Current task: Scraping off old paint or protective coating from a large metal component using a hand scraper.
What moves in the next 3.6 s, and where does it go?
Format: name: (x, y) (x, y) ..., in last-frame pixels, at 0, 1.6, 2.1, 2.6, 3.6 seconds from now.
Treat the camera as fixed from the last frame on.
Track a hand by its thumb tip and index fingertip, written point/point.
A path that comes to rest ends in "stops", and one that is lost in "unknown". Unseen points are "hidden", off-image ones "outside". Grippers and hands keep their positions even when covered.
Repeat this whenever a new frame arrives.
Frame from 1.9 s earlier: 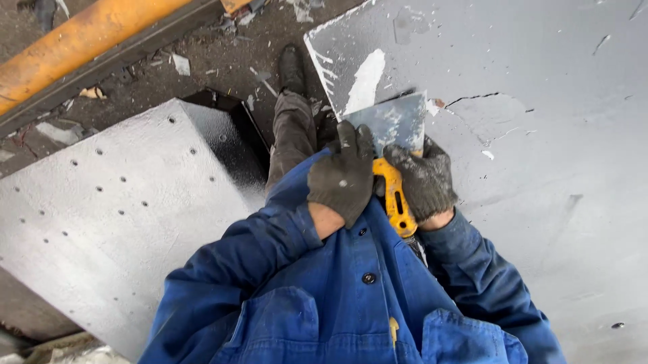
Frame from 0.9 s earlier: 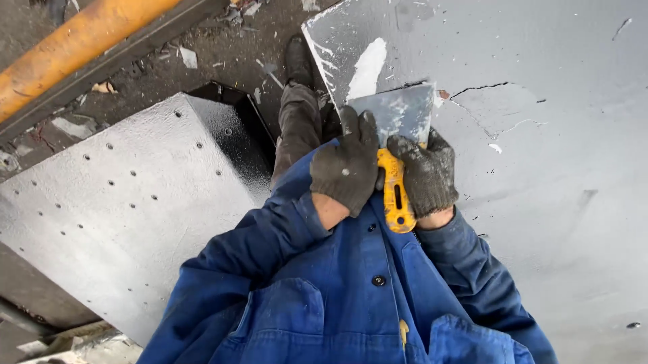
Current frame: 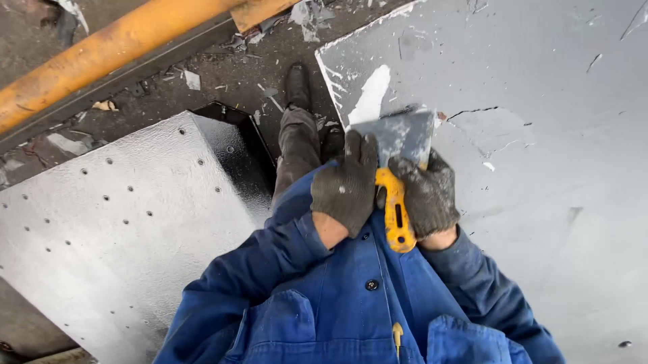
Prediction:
yellow-handled metal scraper: (392, 172) (389, 125) (401, 140) (398, 114) (395, 164)
left hand: (371, 166)/(368, 132) (373, 133)/(375, 88) (368, 133)/(383, 96) (381, 113)/(388, 68) (361, 155)/(369, 124)
right hand: (395, 120)/(417, 111) (396, 113)/(403, 105) (408, 122)/(423, 110) (411, 95)/(421, 88) (390, 152)/(406, 144)

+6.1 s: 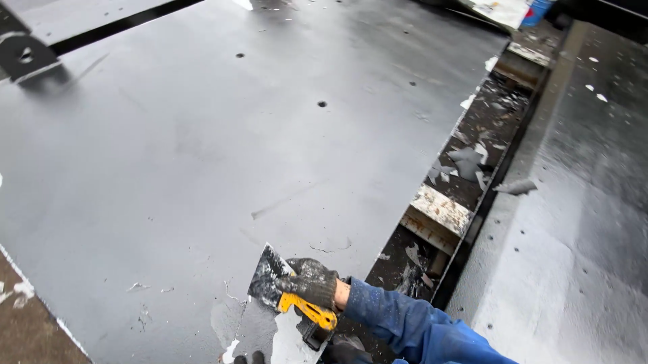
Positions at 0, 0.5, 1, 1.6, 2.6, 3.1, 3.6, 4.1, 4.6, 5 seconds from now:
yellow-handled metal scraper: (285, 297) (287, 285) (301, 271) (307, 256) (307, 311) outside outside outside (270, 334) (276, 336)
right hand: (279, 288)/(276, 279) (287, 275)/(283, 265) (301, 259)/(301, 253) (313, 249)/(313, 238) (325, 297)/(327, 295) outside (286, 361)/outside (278, 363)/(272, 363) (289, 336)/(285, 329) (296, 348)/(289, 334)

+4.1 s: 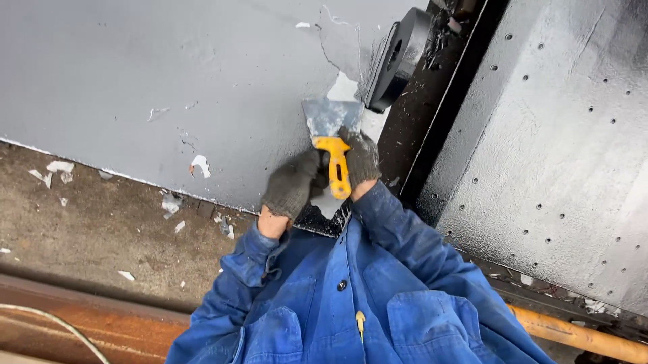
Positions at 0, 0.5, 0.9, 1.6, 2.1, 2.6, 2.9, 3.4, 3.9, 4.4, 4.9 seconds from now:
yellow-handled metal scraper: (332, 142) (329, 109) (335, 110) (332, 102) (333, 84) (313, 102) (330, 97) (329, 89) (326, 70) (330, 81) (323, 83)
left hand: (316, 156)/(325, 164) (344, 99)/(327, 117) (334, 84)/(324, 112) (329, 82)/(321, 104) (326, 73)/(315, 79) (311, 74)/(303, 87) (328, 65)/(314, 74) (330, 48)/(309, 52) (329, 35)/(317, 28) (329, 37)/(318, 34) (323, 40)/(309, 34)
right hand: (346, 133)/(341, 136) (346, 108)/(338, 103) (356, 118)/(343, 108) (333, 119)/(331, 115) (338, 97)/(337, 96) (320, 114)/(328, 83) (337, 99)/(351, 96) (347, 100)/(341, 94) (332, 72)/(344, 77) (351, 53)/(352, 59) (325, 98)/(331, 90)

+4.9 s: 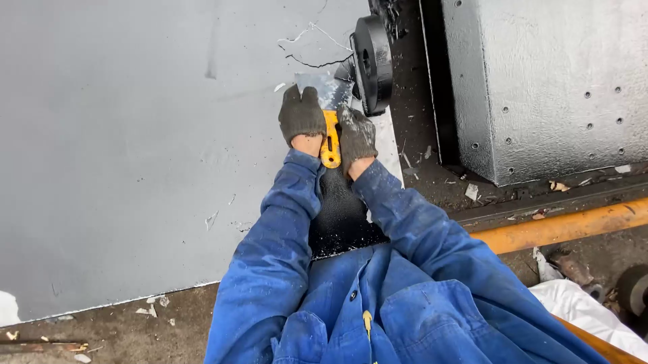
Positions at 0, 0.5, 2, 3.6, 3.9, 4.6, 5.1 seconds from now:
yellow-handled metal scraper: (327, 114) (330, 114) (336, 155) (342, 127) (339, 137) (331, 113) (328, 125)
dark curled paint flake: hidden hidden hidden hidden (332, 55) (299, 10) (299, 10)
left hand: (309, 83)/(294, 84) (309, 70)/(289, 70) (351, 53)/(332, 75) (356, 69)/(342, 81) (326, 51)/(325, 63) (302, 95)/(306, 126) (310, 93)/(313, 101)
right hand: (335, 124)/(336, 114) (344, 108)/(343, 107) (358, 150)/(350, 148) (360, 120)/(364, 113) (357, 132)/(354, 127) (343, 115)/(339, 120) (345, 125)/(343, 123)

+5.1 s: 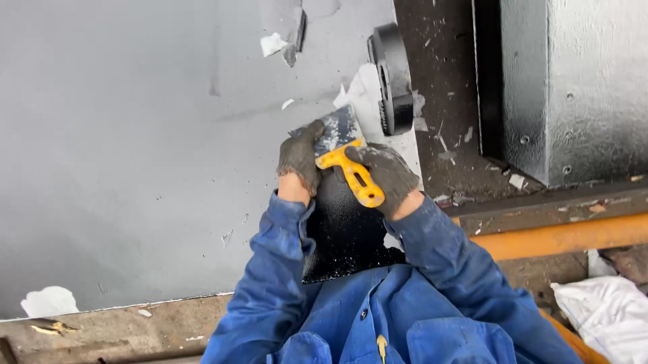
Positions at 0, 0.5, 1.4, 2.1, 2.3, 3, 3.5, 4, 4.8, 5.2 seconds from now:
yellow-handled metal scraper: (339, 154) (343, 129) (340, 86) (346, 130) (344, 117) (371, 212) (369, 196) (358, 145) (362, 128) (354, 125)
triangular white paint flake: hidden hidden hidden hidden hidden hidden (331, 35) (309, 73) stops
left hand: (318, 122)/(323, 125) (331, 94)/(323, 96) (325, 31)/(319, 62) (315, 58)/(319, 76) (323, 55)/(322, 76) (376, 51)/(359, 75) (326, 60)/(324, 58) (318, 136)/(327, 147) (335, 116)/(338, 131) (331, 129)/(327, 129)
right hand: (359, 153)/(358, 148) (359, 123)/(353, 131) (359, 86)/(347, 89) (371, 127)/(354, 127) (358, 121)/(351, 124) (380, 215)/(371, 216) (384, 206)/(375, 195) (371, 157)/(359, 150) (363, 147)/(364, 133) (355, 126)/(361, 120)

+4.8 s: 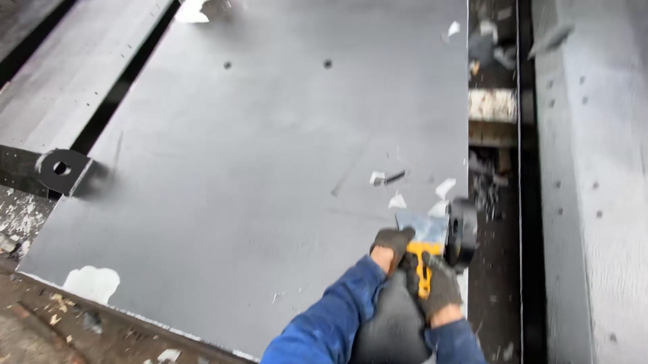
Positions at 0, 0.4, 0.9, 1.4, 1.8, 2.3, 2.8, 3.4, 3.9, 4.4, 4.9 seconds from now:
yellow-handled metal scraper: (425, 246) (422, 238) (420, 255) (422, 245) (425, 225) (420, 242) (419, 292) (423, 304) (420, 294) (427, 270) (429, 286)
left hand: (410, 227)/(407, 240) (413, 225)/(404, 231) (407, 237)/(403, 250) (408, 227)/(401, 242) (408, 211)/(406, 226) (404, 222)/(398, 235) (407, 253)/(394, 267) (416, 260)/(403, 265) (407, 242)/(398, 247) (417, 232)/(399, 232) (427, 244)/(412, 251)
right hand: (421, 262)/(424, 252) (421, 242)/(424, 243) (427, 262)/(423, 259) (428, 247)/(424, 248) (427, 232)/(423, 235) (424, 243)/(420, 242) (429, 293)/(424, 296) (431, 312)/(423, 316) (436, 293)/(427, 287) (433, 276)/(429, 279) (436, 295)/(425, 297)

